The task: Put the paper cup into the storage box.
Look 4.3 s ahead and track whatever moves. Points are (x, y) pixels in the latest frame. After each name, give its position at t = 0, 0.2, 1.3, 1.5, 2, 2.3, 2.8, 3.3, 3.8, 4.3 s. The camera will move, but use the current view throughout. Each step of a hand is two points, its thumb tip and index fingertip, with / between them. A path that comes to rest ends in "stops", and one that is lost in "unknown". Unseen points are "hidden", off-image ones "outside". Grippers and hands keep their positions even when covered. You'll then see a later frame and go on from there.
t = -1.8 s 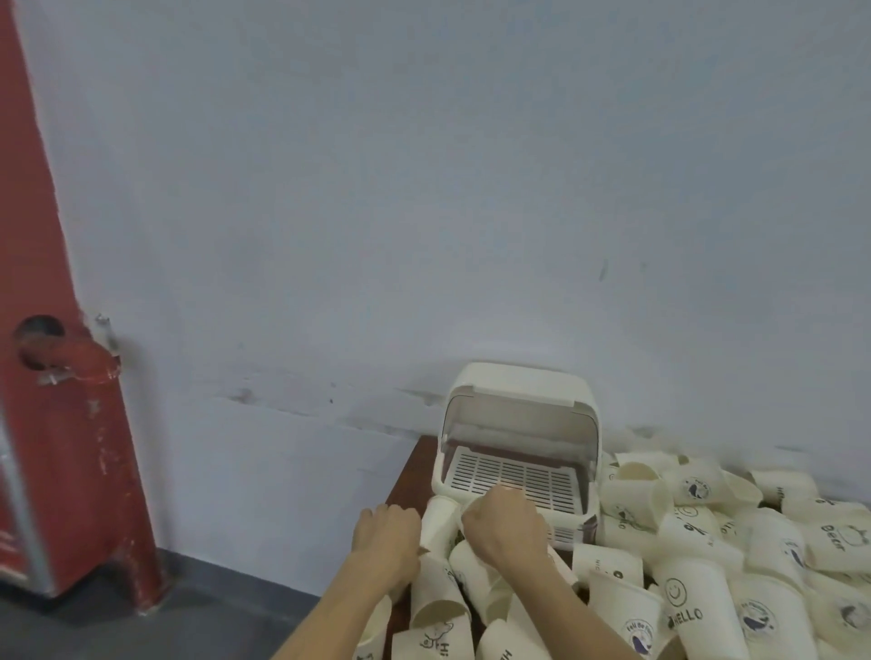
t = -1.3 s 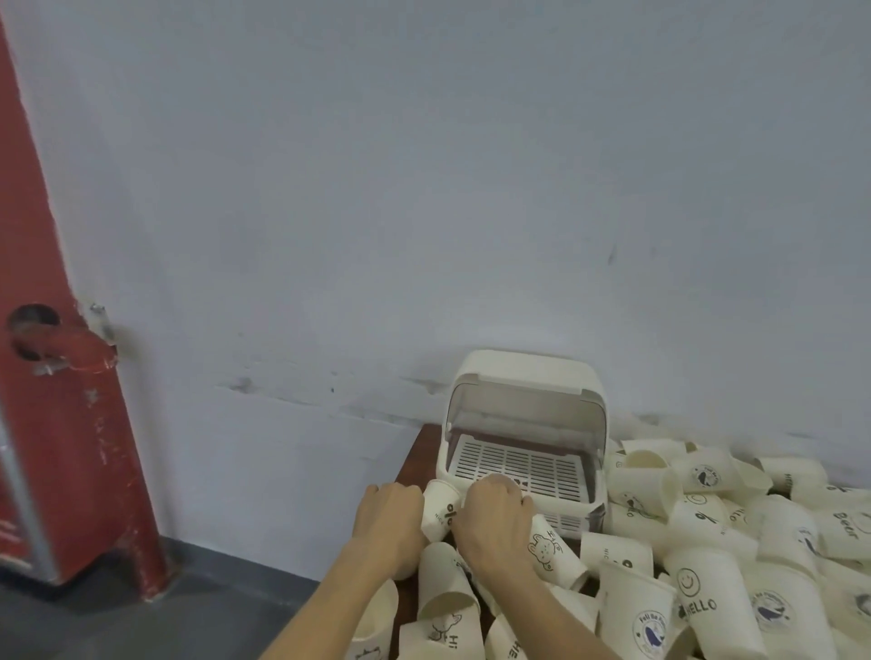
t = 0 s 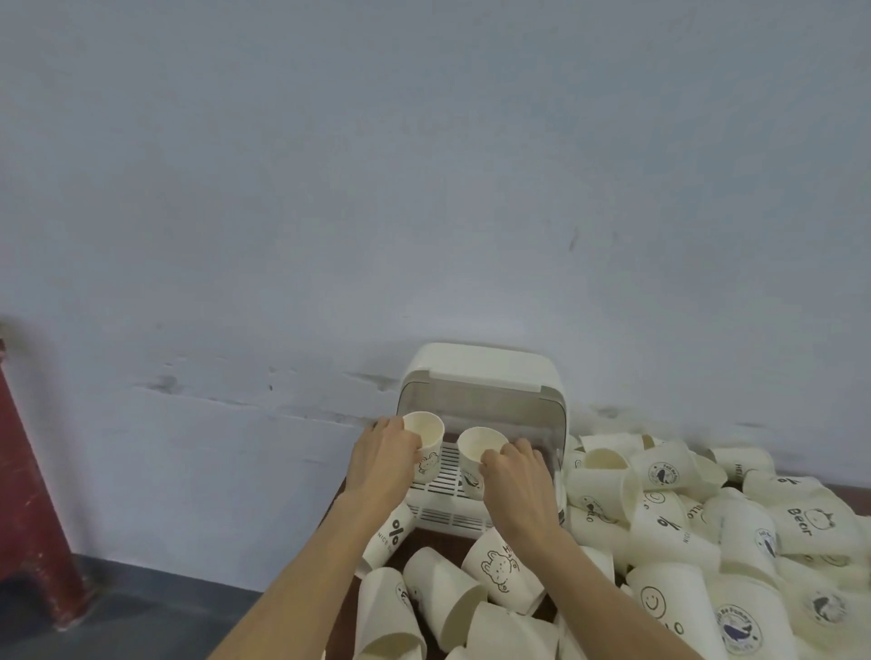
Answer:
white paper cup with drawing: (423, 442) (424, 459) (422, 476) (422, 476) (422, 476) (422, 476) (422, 476) (422, 476) (422, 476) hidden
paper cup with blue logo: (478, 456) (474, 461) (474, 483) (474, 483) (474, 483) (474, 483) (474, 483) (474, 483) hidden hidden
paper cup with percent sign: (389, 535) (389, 535) (389, 535) (389, 535) (388, 530) (370, 543) (382, 514) (426, 427) (422, 450) (422, 463)
paper cup with cat drawing: (502, 569) (502, 569) (502, 569) (502, 569) (502, 569) (512, 581) (514, 547) (490, 436) (476, 459) (475, 458)
left hand: (418, 442)/(413, 436) (404, 459)/(410, 457) (399, 483)/(402, 468) (396, 506)/(400, 490) (389, 523)/(385, 483) (378, 518)/(377, 495) (394, 467)/(395, 468) (415, 420)/(417, 421) (415, 442)/(415, 440) (419, 472)/(418, 454)
right hand: (495, 501)/(495, 499) (495, 479)/(490, 489) (482, 504)/(475, 486) (487, 525)/(474, 518) (494, 537)/(481, 528) (502, 531)/(494, 520) (525, 507)/(529, 518) (503, 446)/(501, 452) (493, 513)/(489, 493) (493, 486)/(487, 469)

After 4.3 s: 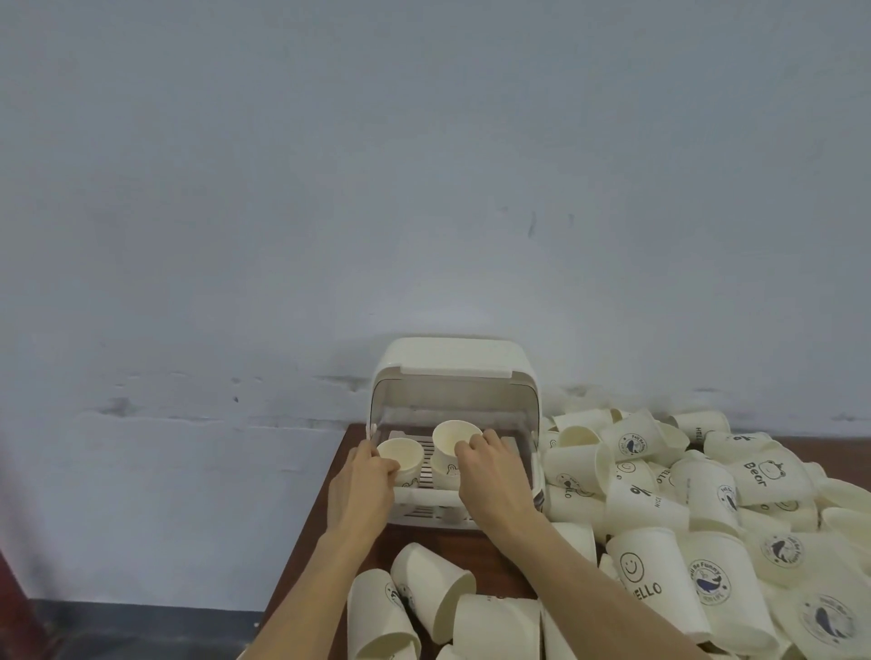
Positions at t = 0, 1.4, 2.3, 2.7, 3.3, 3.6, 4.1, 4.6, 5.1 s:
paper cup with cat drawing: (453, 449) (449, 460) (449, 462) (456, 470) (456, 470) (456, 470) (456, 470) (456, 470) hidden
paper cup with blue logo: (380, 615) (380, 615) (380, 615) (380, 615) (386, 633) (384, 621) (404, 555) (410, 498) (394, 420)
paper cup with blue logo: (433, 589) (433, 589) (433, 589) (433, 589) (428, 575) (431, 549) (445, 525) (463, 423) (457, 456)
left hand: (398, 470)/(396, 452) (397, 485)/(397, 453) (400, 490)/(399, 445) (394, 519)/(388, 520) (401, 616)/(389, 575) (393, 609)/(392, 571) (355, 529)/(371, 548) (381, 506)/(383, 505) (374, 423)/(380, 427)
right hand: (473, 474)/(466, 459) (472, 474)/(464, 455) (451, 499)/(451, 454) (466, 540)/(452, 529) (471, 541)/(472, 545) (465, 526)/(456, 504) (468, 534)/(469, 538) (483, 426)/(480, 438) (480, 470)/(475, 478)

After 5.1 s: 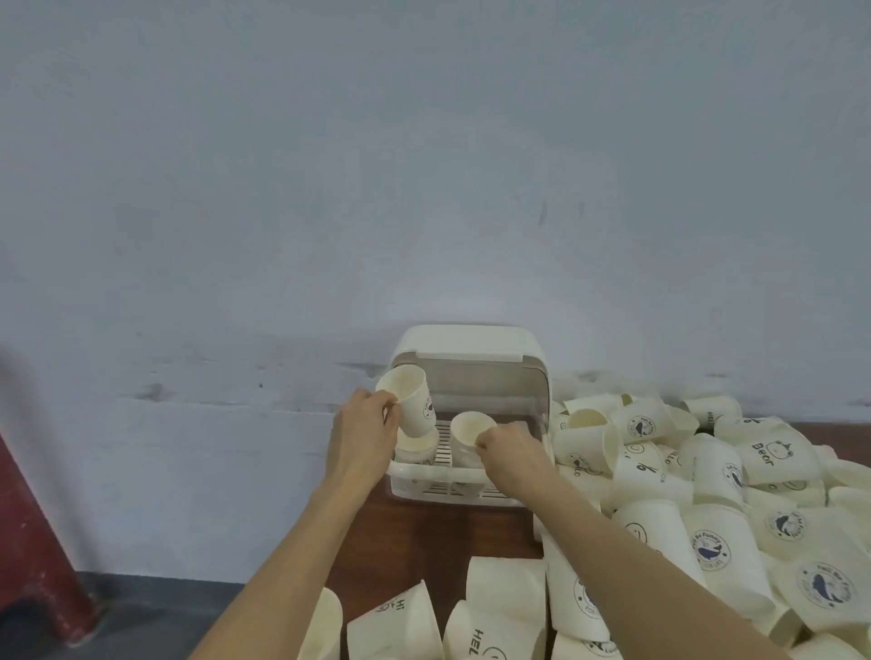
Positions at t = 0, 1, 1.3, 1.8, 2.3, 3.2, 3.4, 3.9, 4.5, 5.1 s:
paper cup with blue logo: (410, 400) (417, 437) (415, 437) (416, 444) (416, 444) (416, 444) (416, 444) (416, 444) (416, 444) hidden
paper cup with HI print: (395, 629) (395, 629) (395, 629) (395, 629) (395, 629) (403, 606) (409, 582) (402, 469) (395, 404) (413, 408)
paper cup with blue logo: (577, 596) (577, 596) (577, 596) (577, 596) (577, 596) (557, 555) (553, 535) (506, 425) (472, 427) (472, 437)
left hand: (391, 403)/(397, 407) (411, 441)/(413, 442) (413, 458)/(417, 435) (440, 511)/(454, 503) (424, 566)/(456, 570) (405, 564)/(417, 566) (396, 545)/(404, 547) (380, 462)/(383, 469) (376, 403)/(378, 404) (398, 411)/(400, 416)
right hand: (492, 448)/(487, 456) (483, 463)/(478, 443) (479, 473)/(478, 438) (503, 500)/(498, 489) (546, 520)/(537, 524) (571, 516)/(566, 517) (558, 493)/(551, 490) (536, 440)/(524, 445) (497, 437)/(489, 427) (492, 461)/(483, 441)

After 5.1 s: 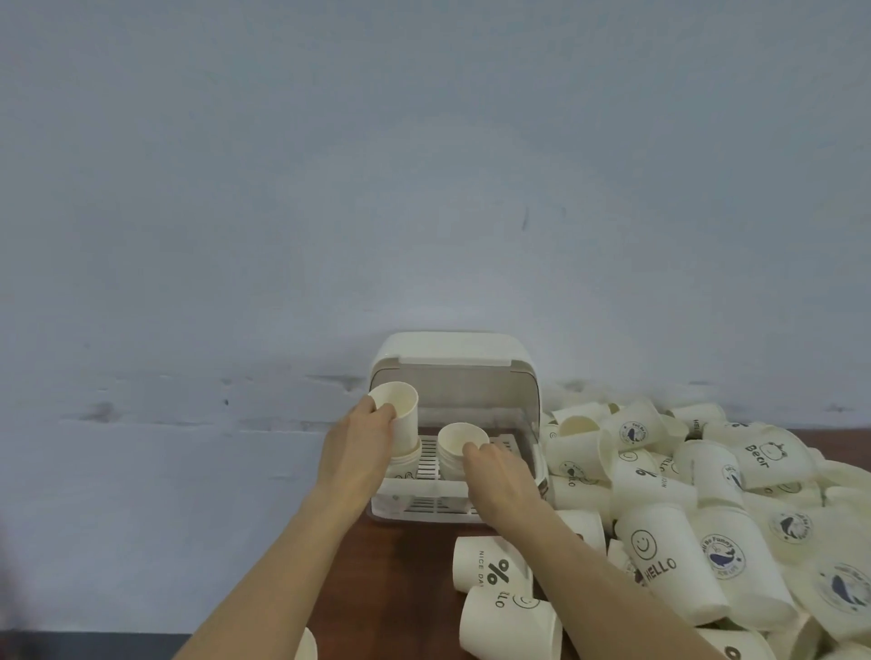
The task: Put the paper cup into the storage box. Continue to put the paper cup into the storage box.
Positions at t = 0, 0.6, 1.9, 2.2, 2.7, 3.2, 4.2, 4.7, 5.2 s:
paper cup with HI print: (397, 415) (397, 428) (396, 449) (396, 449) (396, 449) (396, 449) (396, 449) hidden hidden
paper cup with percent sign: (491, 563) (491, 563) (491, 563) (517, 582) (504, 548) (514, 506) (389, 399) (389, 408) (397, 441)
paper cup with HELLO smiley: (670, 561) (670, 561) (670, 561) (670, 561) (686, 585) (611, 518) (459, 432) (456, 446) (459, 441)
left hand: (381, 418)/(382, 424) (381, 428)/(382, 425) (485, 509)/(504, 500) (501, 555)/(537, 543) (475, 523)/(490, 514) (495, 475)/(490, 478) (367, 392)/(364, 395) (374, 402)/(373, 408) (381, 439)/(379, 441)
right hand: (483, 471)/(472, 451) (483, 467)/(470, 443) (548, 482)/(526, 473) (605, 477)/(576, 469) (658, 510)/(673, 520) (622, 471)/(616, 486) (483, 441)/(476, 435) (475, 470)/(467, 451) (475, 471)/(466, 441)

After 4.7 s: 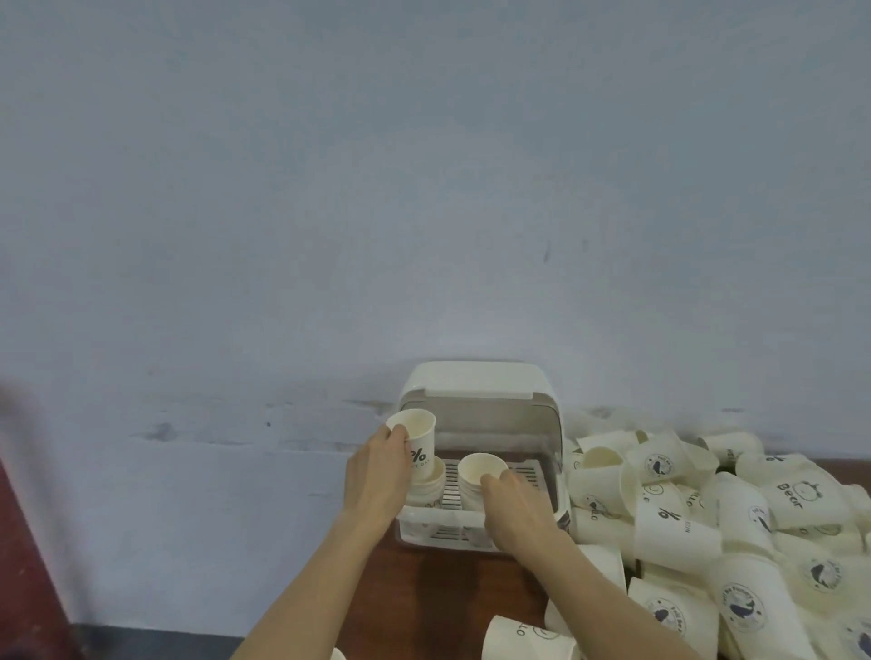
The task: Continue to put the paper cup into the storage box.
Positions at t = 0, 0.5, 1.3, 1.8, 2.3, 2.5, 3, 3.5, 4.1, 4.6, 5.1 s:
paper cup with percent sign: (415, 441) (423, 471) (421, 473) (421, 473) (421, 473) (421, 473) (421, 473) (421, 473) (421, 473) hidden hidden
paper cup with Bear print: outside outside outside outside outside outside (343, 618) (382, 461) (410, 438) (426, 454) (422, 471)
white paper cup with drawing: outside outside outside outside outside outside (389, 644) (477, 442) (478, 473) stops
left hand: (401, 436)/(400, 440) (408, 469)/(406, 471) (507, 537)/(515, 525) (443, 574)/(459, 561) outside outside (345, 601)/(339, 604) (380, 464)/(385, 467) (396, 445)/(400, 446) (412, 462)/(417, 459) (414, 497)/(419, 459)
right hand: (497, 502)/(490, 482) (496, 505)/(487, 474) (559, 533)/(547, 522) (491, 593)/(471, 582) outside outside outside (505, 467)/(499, 475) (519, 488)/(503, 483) (503, 517)/(493, 464) (503, 527)/(491, 462)

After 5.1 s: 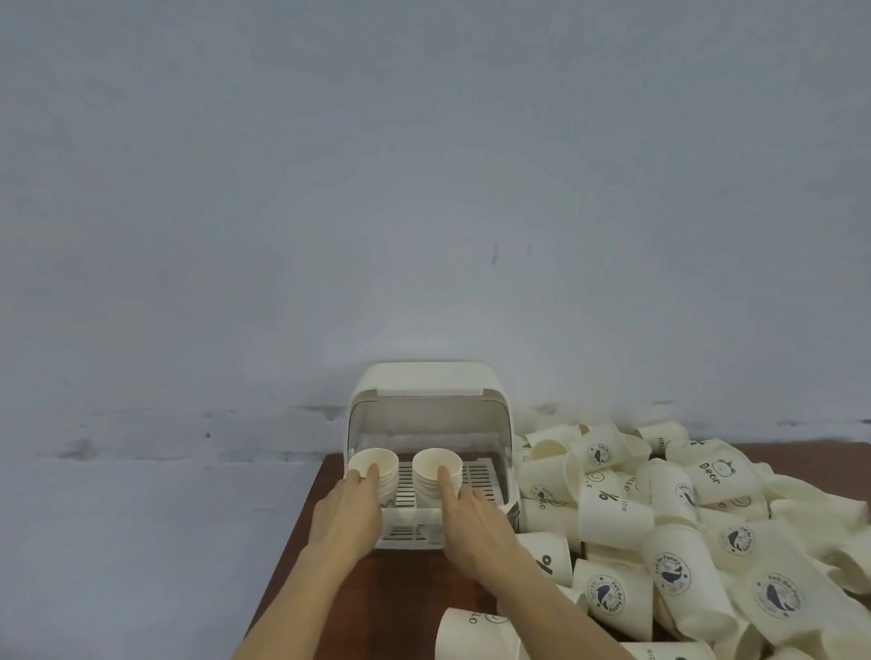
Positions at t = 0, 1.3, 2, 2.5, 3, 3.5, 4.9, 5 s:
paper cup with HELLO smiley: (476, 637) (486, 633) (477, 589) (462, 560) (403, 515) (366, 443) (374, 487) (374, 487)
paper cup with black print: (615, 514) hidden hidden (505, 444) (434, 455) (434, 472) (440, 485) (440, 485)
left hand: (366, 498)/(371, 460) (448, 630)/(478, 623) (452, 579)/(467, 572) (449, 540)/(452, 536) (388, 503)/(390, 506) (352, 437)/(351, 437) (436, 564)/(438, 547) (453, 584)/(454, 563)
right hand: (455, 521)/(443, 458) (588, 519)/(571, 511) (599, 506)/(585, 508) (537, 489)/(522, 480) (461, 456)/(455, 453) (465, 491)/(450, 465) (532, 544)/(526, 528) (545, 565)/(541, 550)

